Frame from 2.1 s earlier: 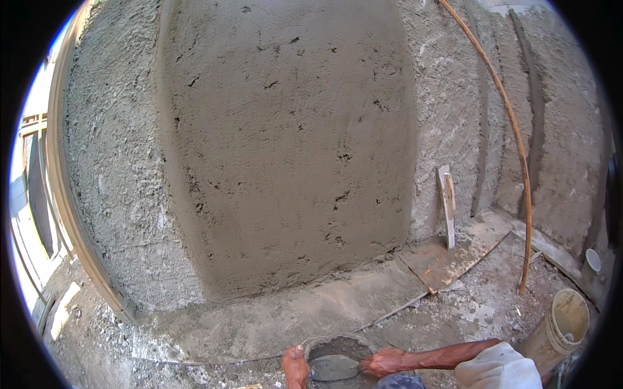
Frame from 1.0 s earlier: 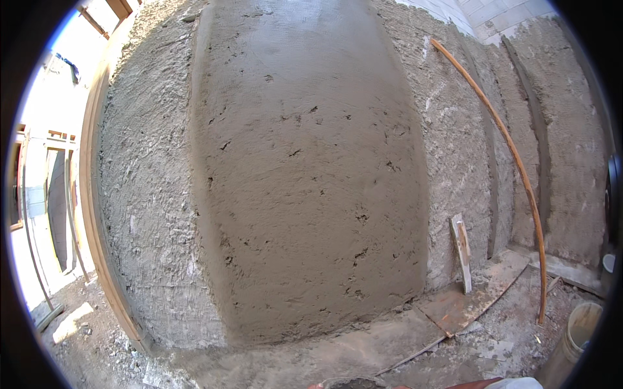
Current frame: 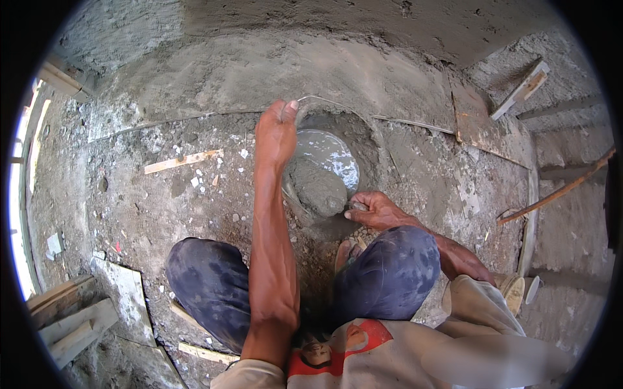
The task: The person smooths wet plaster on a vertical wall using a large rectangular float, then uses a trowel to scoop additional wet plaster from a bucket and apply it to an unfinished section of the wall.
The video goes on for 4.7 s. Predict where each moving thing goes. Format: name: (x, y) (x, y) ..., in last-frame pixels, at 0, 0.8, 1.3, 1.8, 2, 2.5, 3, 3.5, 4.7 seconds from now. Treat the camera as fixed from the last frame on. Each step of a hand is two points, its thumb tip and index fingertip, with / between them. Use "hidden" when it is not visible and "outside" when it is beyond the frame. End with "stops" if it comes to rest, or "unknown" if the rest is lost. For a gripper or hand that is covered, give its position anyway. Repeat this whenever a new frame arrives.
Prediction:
dark mortar bucket with wire handle: (329, 167) (292, 150) (292, 150) (292, 150) (292, 150) (292, 150) (292, 150) (292, 150) (288, 113)
pointed trowel with wooden handle: (329, 193) (507, 147) hidden hidden hidden hidden hidden outside (279, 255)
left hand: (290, 102)/(284, 105) (134, 304)/(129, 291) unknown
right hand: (346, 215)/(345, 212) (466, 356)/(464, 358) unknown

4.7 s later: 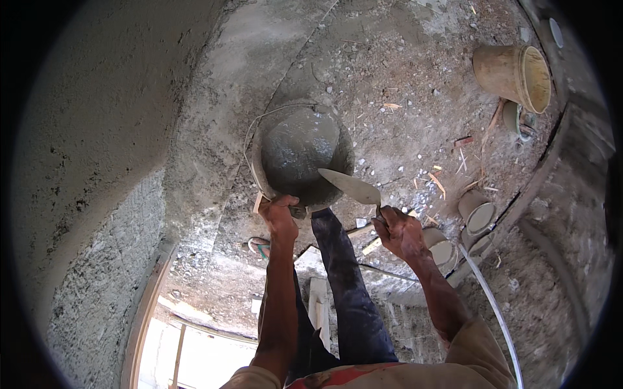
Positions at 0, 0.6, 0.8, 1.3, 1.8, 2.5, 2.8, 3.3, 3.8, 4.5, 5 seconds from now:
dark mortar bucket with wire handle: (303, 156) (230, 369) (212, 382) (182, 340) (178, 354) outside outside (189, 353) (186, 331) (194, 385) outside
pointed trowel with wooden handle: (358, 191) (266, 302) (248, 347) hidden hidden (187, 351) (214, 371) hidden hidden (186, 350) (218, 379)
left hand: (294, 205)/(291, 200) (234, 362)/(227, 354) (218, 371)/(212, 363) (183, 340)/(181, 334) (190, 356)/(187, 352) (195, 388)/(187, 383) outside/(182, 387) (199, 352)/(198, 347) (200, 332)/(204, 333) (204, 377)/(199, 373) outside/(187, 385)
right hand: (378, 222)/(384, 217) (292, 314)/(299, 305) (273, 364)/(283, 348) unknown

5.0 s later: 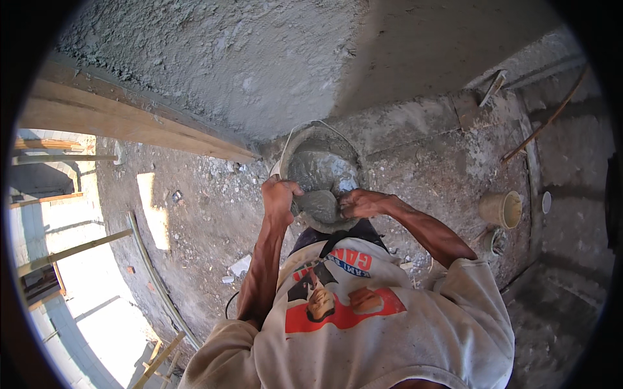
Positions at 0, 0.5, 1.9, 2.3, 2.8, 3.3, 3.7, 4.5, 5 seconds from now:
dark mortar bucket with wire handle: (322, 176) (297, 173) (325, 166) (328, 167) (323, 169) (318, 171) (314, 172) (334, 166) hidden
pointed trowel with wooden handle: (322, 206) (448, 105) (327, 192) (332, 195) (579, 78) hidden (341, 146) (334, 196) (532, 53)
left hand: (296, 189)/(296, 181) (266, 188)/(266, 191) (298, 178)/(298, 166) (299, 181)/(297, 173) (273, 185)/(271, 182) (269, 187)/(267, 186) (283, 190)/(285, 187) (307, 176)/(305, 166) (271, 186)/(269, 185)
right hand: (347, 214)/(346, 211) (443, 158)/(435, 146) (352, 198)/(352, 195) (352, 213)/(355, 214) (564, 112)/(560, 86) unknown

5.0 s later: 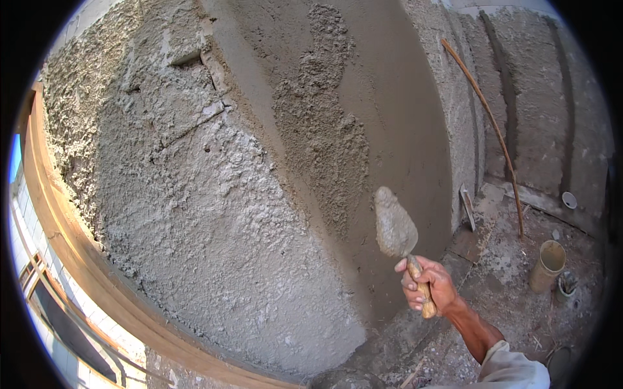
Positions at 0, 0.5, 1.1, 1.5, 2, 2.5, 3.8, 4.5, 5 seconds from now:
dark mortar bucket with wire handle: hidden hidden outside (353, 378) (355, 382) hidden (361, 379) hidden hidden
pointed trowel with wooden handle: (401, 238) (426, 10) (357, 382) outside (368, 357) (500, 35) outside (398, 260) outside
left hand: outside outside outside (331, 387)/(330, 382) outside outside (340, 387)/(338, 378) (333, 374)/(329, 370) (327, 355)/(322, 352)
right hand: (419, 279)/(403, 270) (377, 44)/(387, 38) outside/(380, 388) outside (394, 367)/(390, 369) (460, 54)/(470, 54) outside (417, 290)/(404, 286) (442, 4)/(454, 6)

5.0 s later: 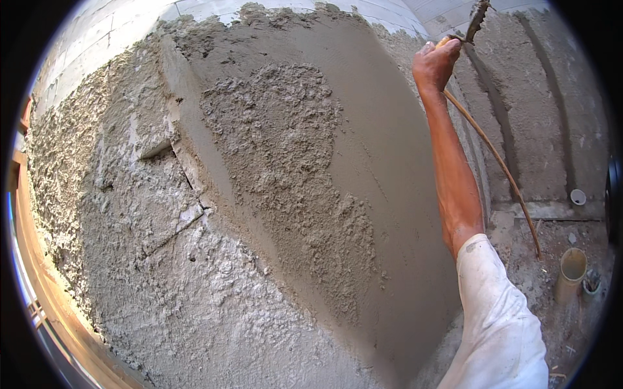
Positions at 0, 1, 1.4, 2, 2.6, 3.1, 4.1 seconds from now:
pointed trowel with wooden handle: (472, 25) outside outside (431, 264) (290, 33) outside outside
right hand: (430, 42)/(443, 42) outside outside (441, 313)/(425, 294) (310, 80)/(310, 74) outside outside

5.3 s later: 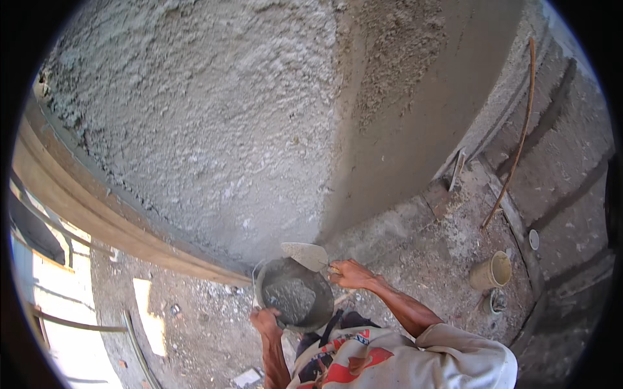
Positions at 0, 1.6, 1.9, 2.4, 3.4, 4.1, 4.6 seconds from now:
dark mortar bucket with wire handle: (294, 294) hidden hidden (289, 299) (325, 299) (261, 319) (272, 313)
pointed trowel with wooden handle: (311, 259) hidden hidden (308, 257) (309, 317) (397, 217) (293, 266)
left hand: (275, 317)/(272, 313) (265, 261)/(263, 260) (262, 253)/(261, 255) (256, 314)/(254, 313) (294, 300)/(291, 288) (238, 331)/(233, 320) (243, 326)/(239, 321)

